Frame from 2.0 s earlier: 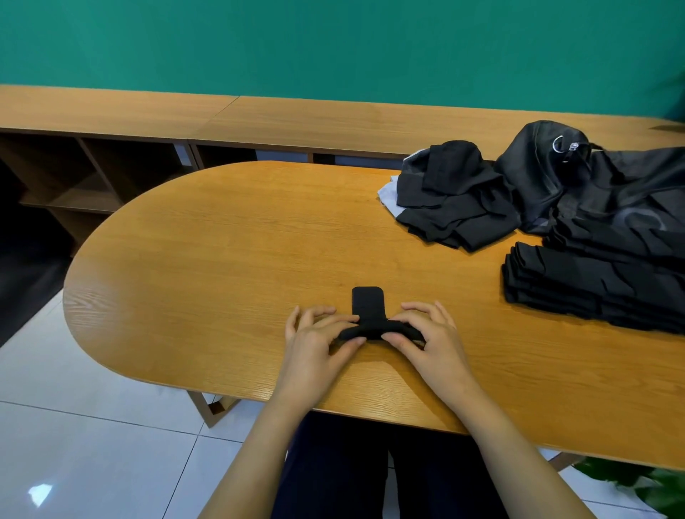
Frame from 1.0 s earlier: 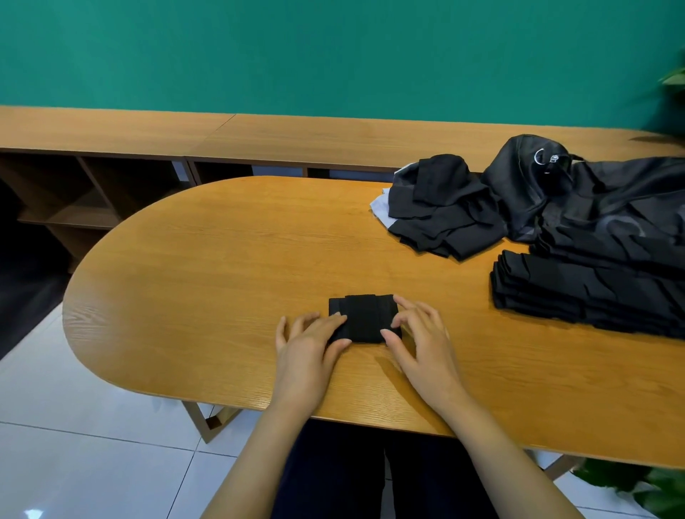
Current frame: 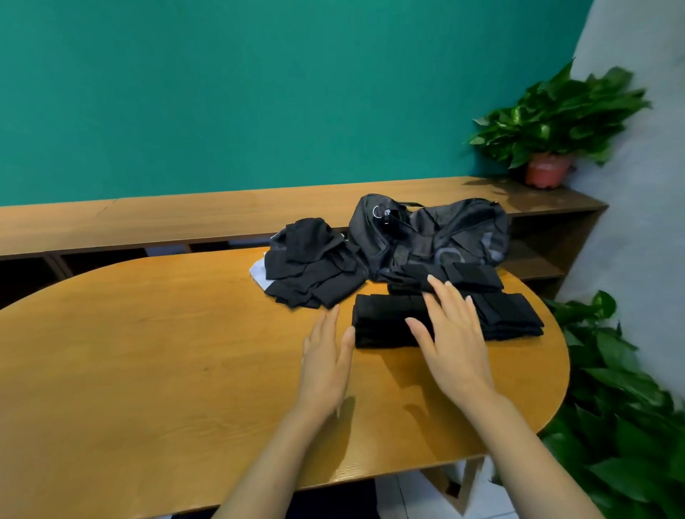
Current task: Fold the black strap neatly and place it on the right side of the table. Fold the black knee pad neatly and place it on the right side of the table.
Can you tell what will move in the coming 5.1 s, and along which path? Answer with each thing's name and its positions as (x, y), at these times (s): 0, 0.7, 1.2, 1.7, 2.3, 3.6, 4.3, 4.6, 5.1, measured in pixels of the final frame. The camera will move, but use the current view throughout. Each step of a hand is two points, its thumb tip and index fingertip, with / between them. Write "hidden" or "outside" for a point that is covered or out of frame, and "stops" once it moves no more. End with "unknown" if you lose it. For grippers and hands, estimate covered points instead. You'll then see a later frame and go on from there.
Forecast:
black knee pad with gray ring: hidden hidden hidden hidden (188, 330) (247, 348) (272, 348) (263, 352) (265, 355)
pile of black and gray knee pads: (308, 263) (308, 263) (308, 263) (309, 264) (167, 334) (129, 345) (119, 342) stops
left hand: (351, 327)/(336, 302) (376, 331)/(366, 306) (273, 334)/(267, 314) (223, 325)/(222, 316) (160, 320)/(153, 306) (191, 348)/(191, 330) (255, 364)/(254, 339) (258, 378)/(251, 348) (267, 410)/(265, 372)
right hand: (408, 315)/(421, 293) (416, 331)/(426, 314) (301, 318)/(307, 288) (293, 280)/(310, 246) (168, 361)/(168, 324) (253, 324)/(233, 298) (259, 355)/(270, 330) (268, 370)/(277, 341) (276, 387)/(280, 359)

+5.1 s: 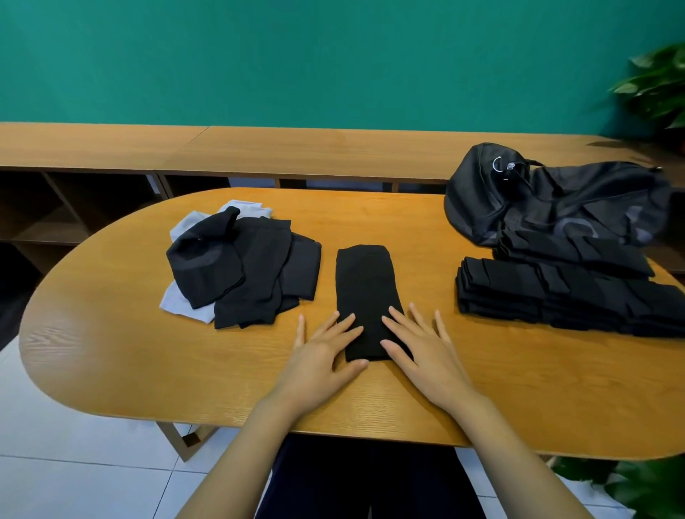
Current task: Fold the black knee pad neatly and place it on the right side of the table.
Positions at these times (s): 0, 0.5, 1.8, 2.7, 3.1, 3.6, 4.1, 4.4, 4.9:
black knee pad with gray ring: (368, 303) (366, 302) (363, 311) (364, 308) (365, 306) (367, 319) (367, 319) (366, 317) (372, 323)
left hand: (368, 357)/(363, 319) (346, 332)/(357, 322) (338, 339)/(327, 344) (347, 338)/(347, 316) (342, 336)/(344, 319) (337, 330)/(329, 307) (346, 334)/(347, 322) (360, 354)/(349, 310) (350, 348)/(351, 319)
right hand: (385, 337)/(380, 309) (374, 360)/(375, 317) (388, 342)/(408, 350) (384, 344)/(381, 315) (394, 335)/(388, 321) (394, 331)/(399, 303) (382, 341)/(373, 319) (379, 344)/(371, 316) (398, 350)/(390, 312)

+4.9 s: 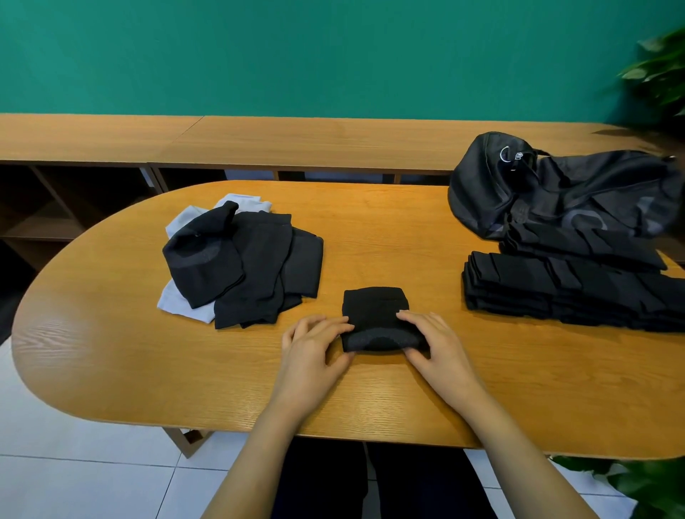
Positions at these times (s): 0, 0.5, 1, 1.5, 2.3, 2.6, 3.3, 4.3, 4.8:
black knee pad with gray ring: (379, 322) (375, 325) (384, 329) (378, 341) (394, 335) (507, 341) (534, 338) stops
black knee pad with gray ring: (303, 264) (303, 264) (303, 264) (303, 264) (303, 264) (303, 264) (303, 264) (335, 293) (383, 319)
left hand: (355, 348)/(356, 318) (342, 329)/(336, 313) (351, 335)/(352, 320) (342, 327)/(350, 303) (346, 326)/(342, 300) (341, 331)/(340, 304) (329, 315)/(324, 290) (351, 322)/(353, 302) (362, 315)/(364, 302)
right hand: (404, 348)/(396, 310) (404, 330)/(407, 302) (400, 325)/(413, 297) (379, 359)/(366, 324) (363, 369)/(368, 335) (469, 361)/(477, 319) (405, 345)/(399, 306) (384, 332)/(372, 317) (390, 348)/(393, 322)

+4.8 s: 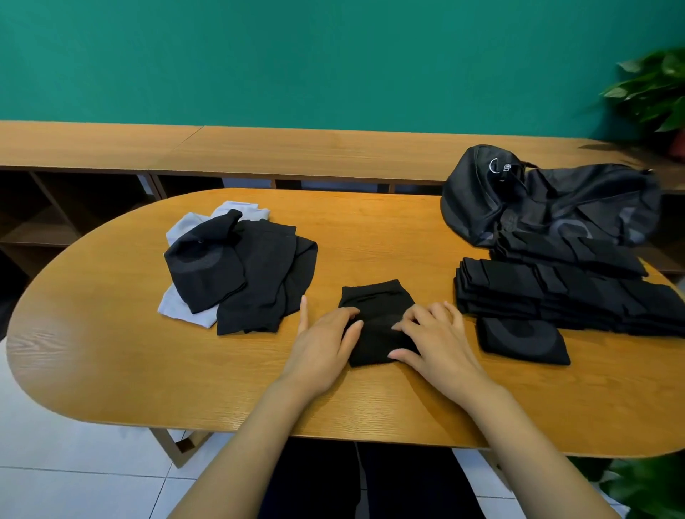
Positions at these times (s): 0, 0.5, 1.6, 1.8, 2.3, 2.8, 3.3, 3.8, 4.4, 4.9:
black knee pad with gray ring: (378, 322) (374, 324) (377, 312) (379, 313) (378, 315) (377, 315) (377, 319) (378, 328) (374, 340) (382, 345)
left hand: (358, 317)/(359, 305) (347, 345)/(354, 320) (338, 346)/(337, 343) (335, 334)/(333, 336) (340, 333)/(344, 329) (353, 346)/(357, 320) (347, 335)/(339, 303) (348, 335)/(340, 309) (354, 340)/(355, 317) (363, 346)/(363, 324)
right hand: (384, 350)/(387, 325) (394, 354)/(393, 311) (416, 354)/(408, 341) (410, 340)/(414, 322) (410, 340)/(412, 323) (387, 356)/(389, 318) (406, 343)/(403, 322) (408, 342)/(417, 316) (410, 336)/(414, 307) (411, 341)/(418, 316)

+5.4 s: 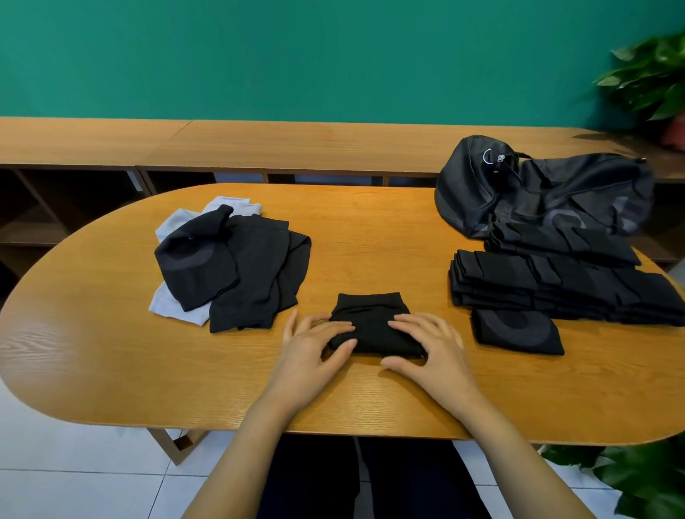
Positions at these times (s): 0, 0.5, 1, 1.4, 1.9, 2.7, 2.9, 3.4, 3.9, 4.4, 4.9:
black knee pad with gray ring: (517, 332) (517, 332) (517, 332) (517, 332) (517, 332) (517, 332) (517, 332) (530, 330) (558, 335) stops
black knee pad with gray ring: (374, 325) (376, 333) (380, 342) (376, 341) (406, 363) (613, 347) (609, 344) (627, 341) (677, 349) (633, 339) (633, 339)
left hand: (356, 337)/(356, 319) (347, 330)/(335, 306) (346, 335)/(353, 321) (349, 338)/(356, 319) (396, 372)/(403, 348) (506, 364)/(493, 327) (497, 353)/(487, 321) (526, 357)/(503, 331) (497, 320)/(487, 300) (306, 296)/(300, 273) (273, 292)/(264, 288)
right hand: (383, 356)/(385, 318) (401, 333)/(409, 313) (403, 333)/(413, 311) (377, 358)/(367, 327) (412, 363)/(394, 346) (599, 366)/(572, 331) (595, 350)/(570, 328) (588, 350)/(596, 341) (561, 332)/(556, 302) (333, 311)/(335, 285) (301, 288)/(299, 272)

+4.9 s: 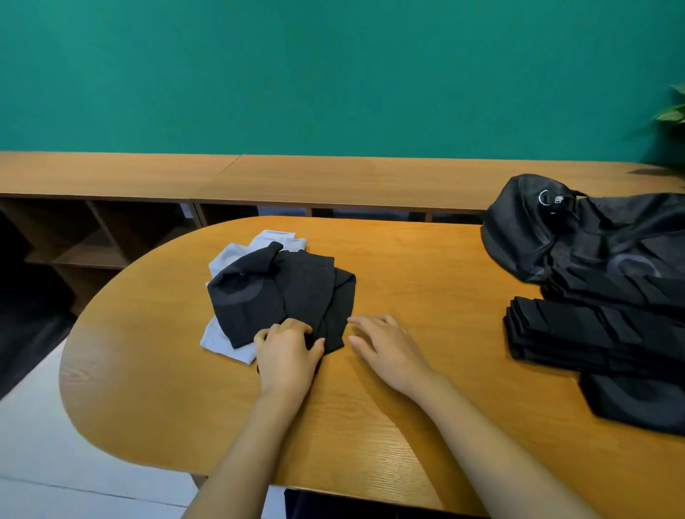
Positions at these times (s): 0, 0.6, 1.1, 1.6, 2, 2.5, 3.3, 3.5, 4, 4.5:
black knee pad: (305, 297) (370, 356) (427, 346) (422, 350) (426, 353) (425, 344) (415, 356) (418, 357) stops
left hand: (320, 334)/(310, 328) (367, 324)/(356, 313) (381, 361)/(377, 331) (398, 382)/(400, 364) (416, 387)/(407, 368) (398, 382)/(398, 375) (401, 382)/(402, 364) (421, 403)/(406, 362) (421, 401)/(404, 363) (393, 379)/(394, 361)
right hand: (350, 332)/(346, 314) (383, 326)/(385, 294) (446, 357)/(441, 340) (422, 414)/(422, 364) (460, 389)/(437, 368) (464, 383)/(450, 371) (441, 386)/(425, 369) (433, 397)/(426, 360) (441, 393)/(438, 362) (451, 384)/(448, 354)

